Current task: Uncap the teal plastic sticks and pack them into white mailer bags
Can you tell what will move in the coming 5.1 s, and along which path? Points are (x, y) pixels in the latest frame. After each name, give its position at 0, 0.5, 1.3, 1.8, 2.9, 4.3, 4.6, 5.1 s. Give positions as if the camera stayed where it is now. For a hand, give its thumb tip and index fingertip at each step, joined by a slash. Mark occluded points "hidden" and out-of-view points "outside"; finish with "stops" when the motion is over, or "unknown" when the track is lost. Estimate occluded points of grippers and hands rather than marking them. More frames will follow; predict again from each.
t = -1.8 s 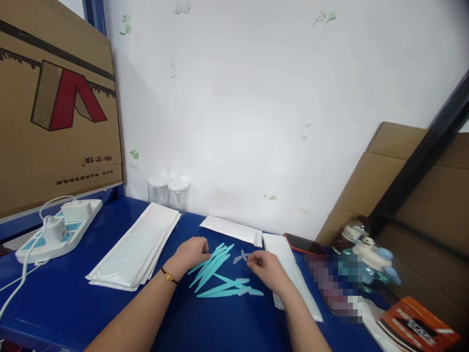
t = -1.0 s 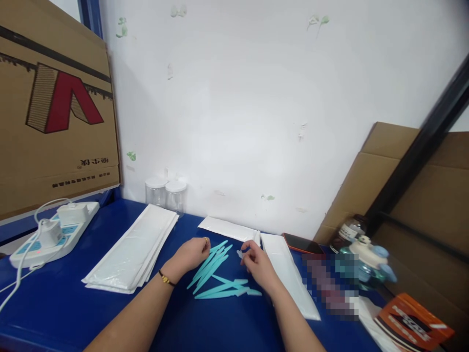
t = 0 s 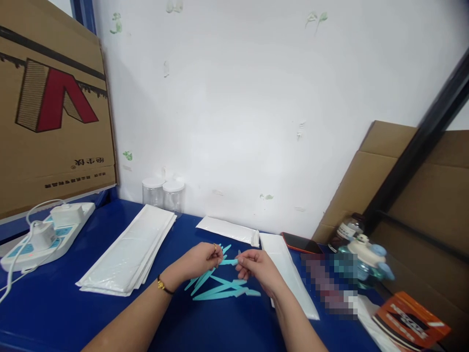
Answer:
left hand: (221, 259)/(220, 264) (214, 271)/(211, 267) (216, 271)/(212, 267) (211, 263)/(213, 266) (224, 264)/(224, 268) (202, 259)/(206, 260) (217, 264)/(220, 264) (218, 262)/(219, 263)
right hand: (239, 258)/(238, 261) (259, 258)/(256, 262) (252, 263)/(252, 262) (246, 253)/(249, 252) (240, 255)/(243, 255) (253, 266)/(251, 267) (248, 257)/(247, 250) (248, 247)/(249, 254)

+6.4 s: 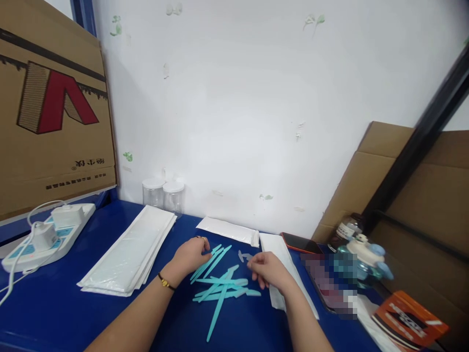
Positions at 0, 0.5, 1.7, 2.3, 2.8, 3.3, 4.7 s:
left hand: (209, 256)/(207, 253) (205, 261)/(204, 260) (222, 247)/(221, 258) (222, 249)/(219, 261) (221, 251)/(219, 260) (206, 259)/(206, 261) (213, 251)/(215, 255)
right hand: (250, 264)/(250, 269) (255, 263)/(252, 263) (250, 245)/(249, 249) (250, 244)/(248, 248) (240, 261)/(241, 266) (244, 257)/(242, 258) (243, 251)/(240, 252)

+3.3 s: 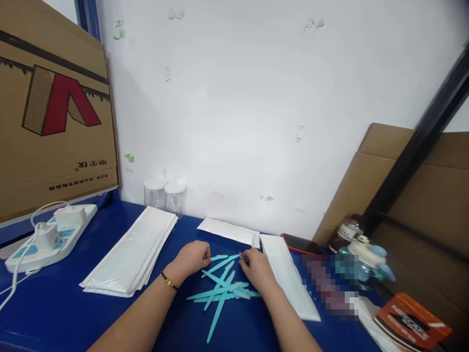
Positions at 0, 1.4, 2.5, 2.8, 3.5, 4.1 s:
left hand: (208, 260)/(208, 261) (215, 251)/(217, 255) (220, 263)/(218, 258) (217, 262)/(217, 261) (219, 254)/(221, 256) (218, 256)/(221, 257)
right hand: (245, 258)/(244, 259) (245, 252)/(242, 253) (253, 258)/(251, 257) (253, 263)/(252, 262) (251, 249)/(251, 250) (247, 252)/(246, 251)

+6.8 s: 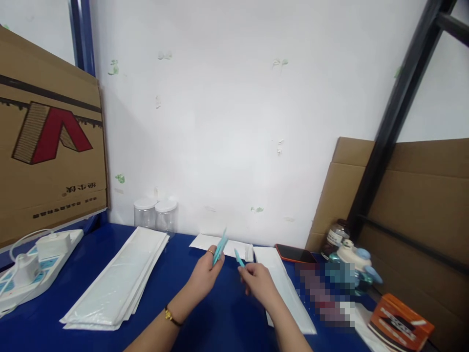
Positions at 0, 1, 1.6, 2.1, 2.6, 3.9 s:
bunch of teal plastic sticks: (219, 250) (218, 251) (240, 255) (281, 259) (282, 262) (259, 235)
white mailer bag: (222, 245) (222, 245) (222, 245) (222, 245) (228, 254) (243, 279)
left hand: (224, 256)/(222, 259) (227, 245)/(229, 248) unknown
right hand: (238, 267)/(241, 280) (246, 259)/(235, 253) (248, 257)/(242, 246) (280, 243)/(276, 242) (281, 243)/(280, 241) (251, 225)/(246, 233)

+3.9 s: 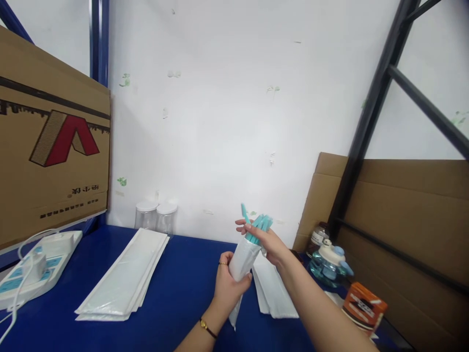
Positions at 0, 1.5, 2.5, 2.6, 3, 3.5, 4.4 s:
bunch of teal plastic sticks: (255, 231) (251, 230) (245, 232) (243, 231) (247, 239) (247, 228) (235, 234)
white mailer bag: (240, 270) (233, 288) (232, 288) (230, 285) (235, 283) (241, 269) (241, 263)
left hand: (247, 275)/(235, 260) (247, 252)/(248, 247) (243, 247)/(245, 239) (242, 246)/(244, 240) (247, 248)/(247, 248) (240, 244)/(240, 242) (234, 250)/(231, 239)
right hand: (249, 223)/(244, 230) (238, 232)/(235, 237) (241, 244)/(237, 228) (247, 232)/(244, 214) (219, 225)/(210, 214) (239, 202)/(230, 195) (242, 241)/(235, 234)

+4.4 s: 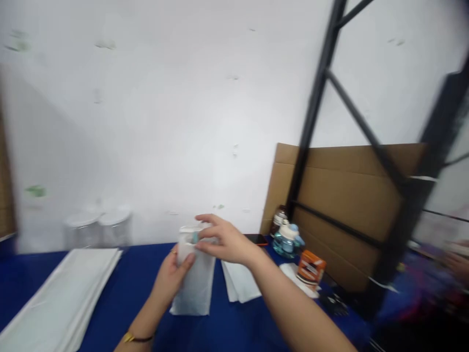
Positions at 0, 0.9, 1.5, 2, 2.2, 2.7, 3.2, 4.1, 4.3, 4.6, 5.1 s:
white mailer bag: (195, 274) (198, 285) (223, 300) (242, 296) (263, 278) (240, 269) (236, 276) (226, 265) (224, 266) (226, 258) (229, 261)
small stack of white mailer bags: (240, 280) (240, 280) (240, 280) (240, 280) (240, 280) (240, 280) (240, 280) (219, 269) (218, 269) (219, 261) (227, 269)
left hand: (197, 253)/(195, 241) (195, 259)/(198, 260) (199, 250)/(203, 249) (251, 263)/(248, 257) (245, 269)/(254, 273) (241, 284)/(230, 265) (237, 282)/(229, 267) unknown
right hand: (202, 245)/(194, 238) (216, 243)/(216, 248) (228, 241)/(223, 238) (245, 255)/(236, 258) (257, 226)/(253, 238) (224, 235)/(224, 231) (222, 251)/(222, 244) (230, 265)/(228, 249) unknown

